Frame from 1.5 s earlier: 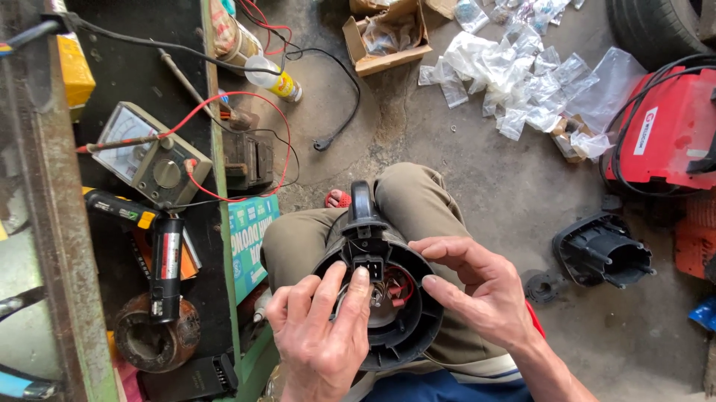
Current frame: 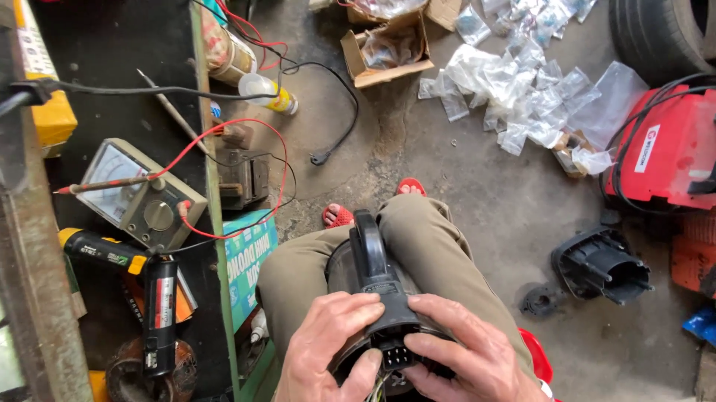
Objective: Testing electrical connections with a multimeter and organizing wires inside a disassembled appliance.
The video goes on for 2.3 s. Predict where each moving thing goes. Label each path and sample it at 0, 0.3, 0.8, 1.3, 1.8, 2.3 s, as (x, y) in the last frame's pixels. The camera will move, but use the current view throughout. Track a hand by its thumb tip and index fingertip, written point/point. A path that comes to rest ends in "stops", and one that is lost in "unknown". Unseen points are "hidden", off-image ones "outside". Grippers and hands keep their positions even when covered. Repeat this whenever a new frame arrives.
disassembled electric kettle with black handle: (383, 310) (386, 317) (372, 321) (377, 325) (386, 335) (403, 337)
left hand: (374, 349)/(381, 309) (389, 379)/(381, 303) (383, 379)/(372, 305) (383, 370)/(372, 304) (376, 349)/(369, 300) (384, 332)/(375, 290)
right hand: (406, 364)/(415, 340) (414, 357)/(418, 339) (411, 354)/(417, 340) (410, 351)/(409, 333) (440, 376)/(453, 300) (443, 379)/(461, 331)

